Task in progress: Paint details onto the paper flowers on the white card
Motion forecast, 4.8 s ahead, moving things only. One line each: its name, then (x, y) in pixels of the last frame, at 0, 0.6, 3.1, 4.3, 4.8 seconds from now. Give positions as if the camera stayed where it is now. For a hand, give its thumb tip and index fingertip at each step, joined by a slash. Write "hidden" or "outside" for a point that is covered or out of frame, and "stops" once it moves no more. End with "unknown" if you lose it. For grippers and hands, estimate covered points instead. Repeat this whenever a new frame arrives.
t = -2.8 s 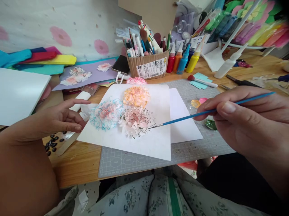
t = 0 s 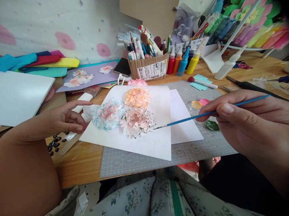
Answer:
thin blue paintbrush: (211, 112) (209, 111) (205, 113) (269, 109) outside
right hand: (217, 106)/(215, 109) (218, 106)/(217, 108) (216, 106)/(210, 110) (272, 102)/(267, 108) unknown

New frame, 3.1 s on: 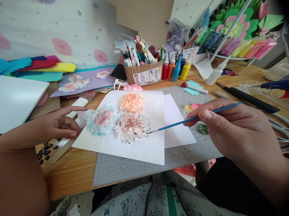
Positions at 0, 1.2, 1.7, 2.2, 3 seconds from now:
thin blue paintbrush: (194, 119) (251, 115) (288, 114) (204, 124) (198, 125)
right hand: (203, 113)/(198, 117) (253, 108)/(250, 113) outside (209, 122)/(205, 120) (202, 119)/(200, 119)

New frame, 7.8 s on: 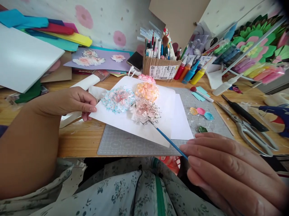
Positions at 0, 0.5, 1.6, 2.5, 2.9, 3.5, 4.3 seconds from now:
thin blue paintbrush: (184, 155) (181, 157) hidden (187, 160) (189, 160) (187, 161) (187, 162)

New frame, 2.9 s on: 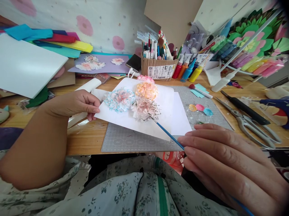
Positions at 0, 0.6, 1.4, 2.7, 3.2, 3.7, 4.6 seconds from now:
right hand: (189, 157)/(184, 157) (183, 161)/(186, 159) (182, 165)/(181, 158) (189, 163)/(187, 160) unknown

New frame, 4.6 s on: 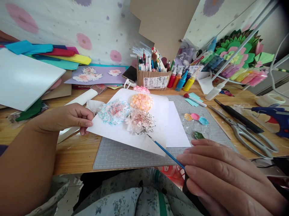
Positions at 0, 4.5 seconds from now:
thin blue paintbrush: (181, 165) outside
white card with paper flowers: (133, 120) (139, 119)
left hand: (93, 125)/(85, 129) (100, 138)/(90, 142)
right hand: (191, 182)/(188, 175) outside

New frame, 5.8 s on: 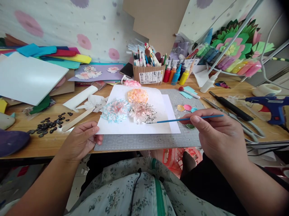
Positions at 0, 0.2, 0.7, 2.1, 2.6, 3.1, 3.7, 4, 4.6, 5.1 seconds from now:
thin blue paintbrush: (185, 119) (184, 119) (185, 119) (222, 119) (216, 116) (233, 116) (194, 121) (191, 122) (192, 122) (197, 118)
right hand: (191, 119)/(193, 118) (190, 118)/(192, 117) (191, 117)/(193, 118) (221, 117)/(220, 114) (219, 113)/(218, 116) (233, 116)/(229, 113) (187, 121)/(186, 121) (185, 123)/(184, 123) (188, 123)/(187, 123) (188, 119)/(190, 118)

